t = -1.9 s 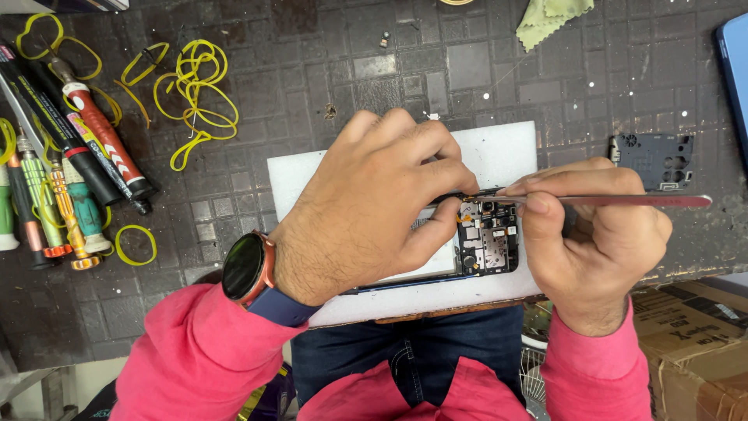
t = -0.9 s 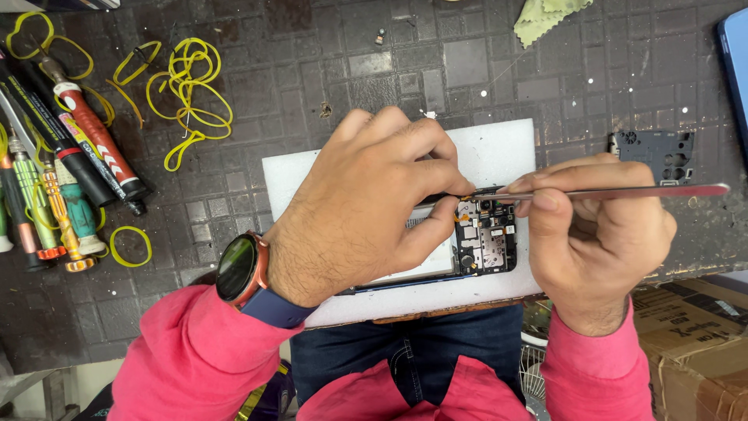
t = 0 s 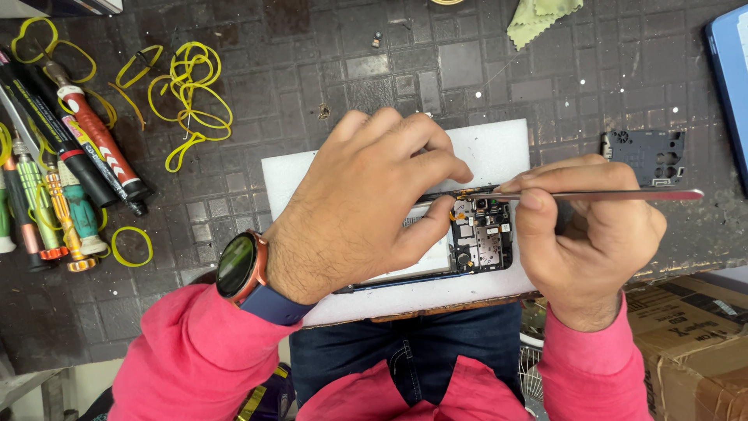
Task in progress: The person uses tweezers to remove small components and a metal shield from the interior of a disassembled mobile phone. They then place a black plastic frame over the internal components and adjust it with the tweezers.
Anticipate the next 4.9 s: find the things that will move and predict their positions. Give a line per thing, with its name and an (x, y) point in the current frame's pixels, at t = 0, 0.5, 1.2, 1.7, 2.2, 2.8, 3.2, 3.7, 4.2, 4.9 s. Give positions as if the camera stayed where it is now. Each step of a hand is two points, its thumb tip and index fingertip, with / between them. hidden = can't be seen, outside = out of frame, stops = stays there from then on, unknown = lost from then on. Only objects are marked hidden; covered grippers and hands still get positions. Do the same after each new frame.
metal tweezers: (582, 195) (640, 211) (640, 210) (635, 211) (635, 212) (613, 198) (588, 193) (583, 196) (603, 182) (598, 182)
left hand: (445, 208)/(457, 183) (444, 207)/(456, 191) (460, 211)/(465, 190) (456, 204)/(453, 192) (456, 203)/(457, 189) (455, 199)/(454, 182) (453, 196)/(452, 180) (453, 196)/(453, 181) (451, 205)/(456, 189) (454, 208)/(455, 197)
right hand: (527, 176)/(547, 174) (643, 204)/(620, 191) (638, 213)/(610, 195) (631, 215)/(602, 199) (633, 214)/(604, 200) (557, 193)/(563, 185) (523, 181)/(536, 177) (515, 183)/(536, 186) (555, 178)/(560, 173) (543, 171)/(552, 172)

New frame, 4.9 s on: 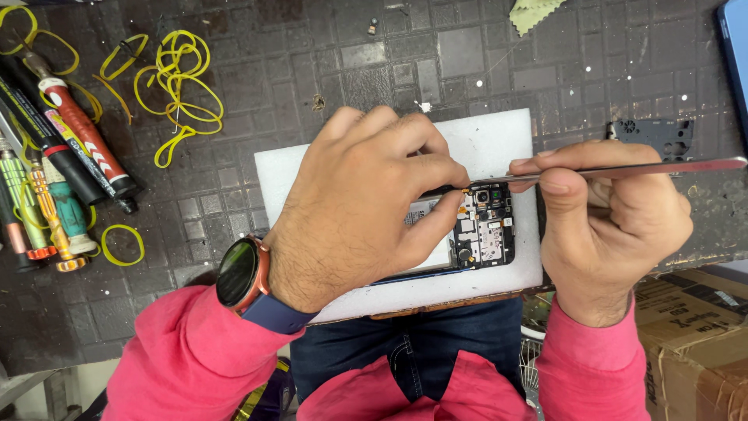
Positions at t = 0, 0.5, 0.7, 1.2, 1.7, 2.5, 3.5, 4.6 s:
metal tweezers: (608, 172) (603, 174) (604, 172) (606, 172) (607, 169) (597, 169) (624, 170) (609, 162)
left hand: (455, 200)/(456, 189) (457, 201)/(455, 191) (455, 202)/(453, 191) (461, 204)/(454, 192) (464, 194)/(451, 183) (463, 234)/(451, 189) (466, 260)/(465, 181) (461, 264)/(459, 187)
right hand: (550, 160)/(558, 162) (543, 158)/(554, 164) (543, 158)/(554, 164) (543, 159)/(554, 164) (561, 167)/(572, 162) (536, 156)/(546, 161) (601, 172)/(595, 163) (571, 165)/(574, 155)

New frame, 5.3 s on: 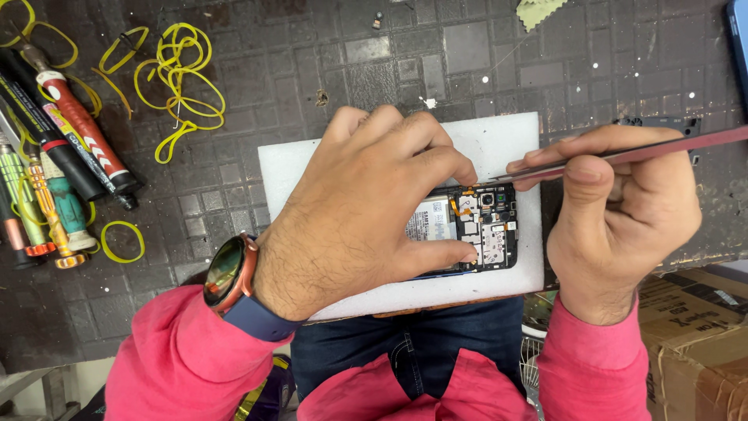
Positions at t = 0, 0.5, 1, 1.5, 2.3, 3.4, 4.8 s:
metal tweezers: (622, 157) (623, 130) (607, 131) (619, 140) (619, 146) (653, 186) (735, 139)
left hand: (468, 261)/(467, 184) (469, 261)/(469, 182) (469, 254)/(470, 179) (468, 251)/(472, 183) (474, 259)/(465, 188) (463, 211)/(460, 184) (472, 214)/(469, 186)
right hand: (578, 162)/(585, 152) (586, 128)/(578, 130) (576, 126)/(574, 123) (581, 131)/(583, 137) (598, 133)/(595, 142) (672, 190)/(638, 168) (612, 173)/(727, 158)

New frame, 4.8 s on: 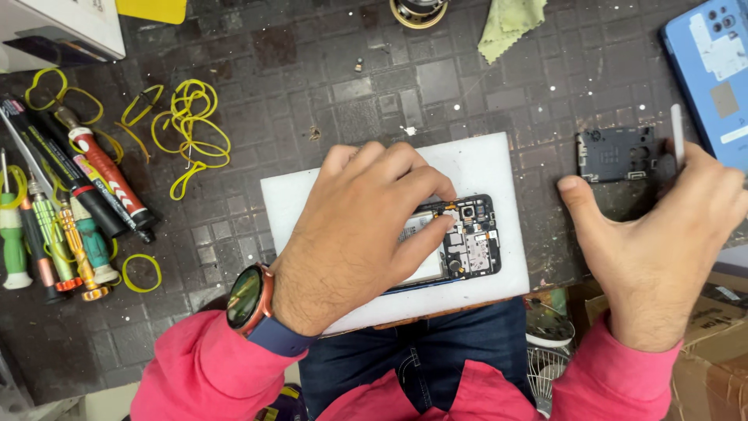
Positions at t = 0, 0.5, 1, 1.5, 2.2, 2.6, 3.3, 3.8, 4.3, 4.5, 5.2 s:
metal tweezers: (678, 146) (675, 179) (499, 225) (492, 224) (488, 211) (489, 212) (487, 210) (486, 214) (490, 210) (492, 211) (503, 221)
black plastic phone frame cover: (616, 154) (600, 183) (468, 243) (467, 245) (469, 246) (468, 244) (468, 243) (469, 241) (467, 241) (468, 241) (473, 244)
left hand: (451, 226)/(446, 203) (441, 222)/(445, 202) (435, 225)/(441, 202) (425, 222)/(439, 203) (439, 222)/(436, 205) (450, 240)/(439, 202) (451, 258)/(441, 202) (460, 257)/(437, 202) (467, 259)/(437, 201) (468, 259)/(437, 200) (473, 283)/(437, 199)
right hand: (580, 184)/(674, 163) (568, 225)/(629, 161) (488, 290)/(467, 195) (490, 287)/(465, 195) (493, 290)/(474, 194) (489, 286)/(473, 192) (490, 287)/(478, 202) (486, 288)/(475, 203) (484, 289)/(471, 195) (485, 288)/(474, 194) (486, 287)/(479, 199)

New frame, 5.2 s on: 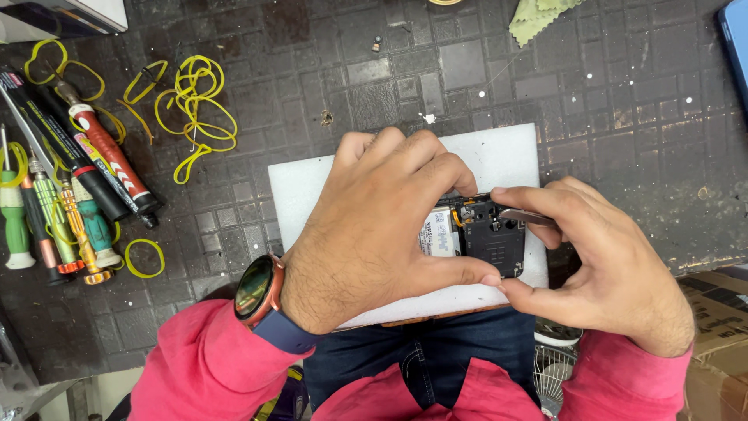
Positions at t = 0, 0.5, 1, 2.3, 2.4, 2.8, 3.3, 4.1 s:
metal tweezers: (529, 218) (529, 222) (531, 226) (698, 151) (700, 178) (719, 210) (631, 240) (613, 243)
black plastic phone frame cover: (494, 241) (494, 243) (493, 244) (609, 149) stops
left hand: (496, 286)/(461, 193) (488, 291)/(462, 193) (483, 299)/(462, 195) (474, 246)/(465, 196) (474, 244)/(465, 196) (473, 255)/(463, 196) (477, 264)/(466, 201) (475, 262)/(466, 198)
right hand: (506, 287)/(505, 193) (504, 284)/(505, 195) (504, 281)/(507, 197) (592, 193)/(690, 141) (630, 197)/(701, 149) (681, 221)/(687, 208) (576, 232)/(613, 226) (562, 237)/(606, 228)

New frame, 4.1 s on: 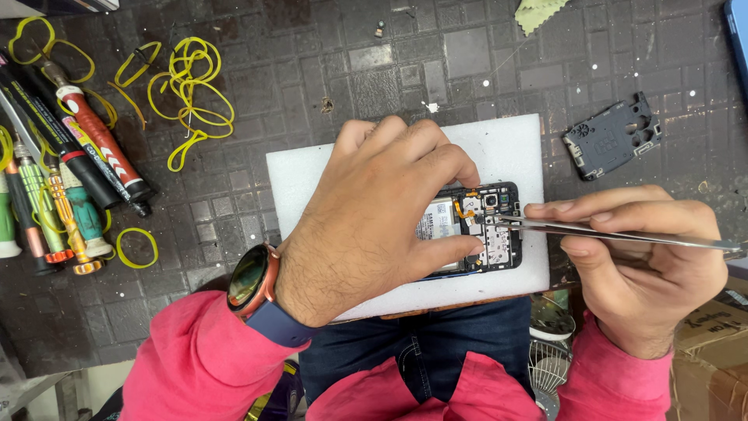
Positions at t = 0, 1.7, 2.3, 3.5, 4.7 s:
metal tweezers: (619, 235) (610, 242) (613, 242) (615, 237) (619, 263)
right hand: (567, 229)/(612, 220) (561, 228)/(608, 223) (561, 227)/(612, 218) (567, 227)/(618, 217) (576, 246)/(631, 253)

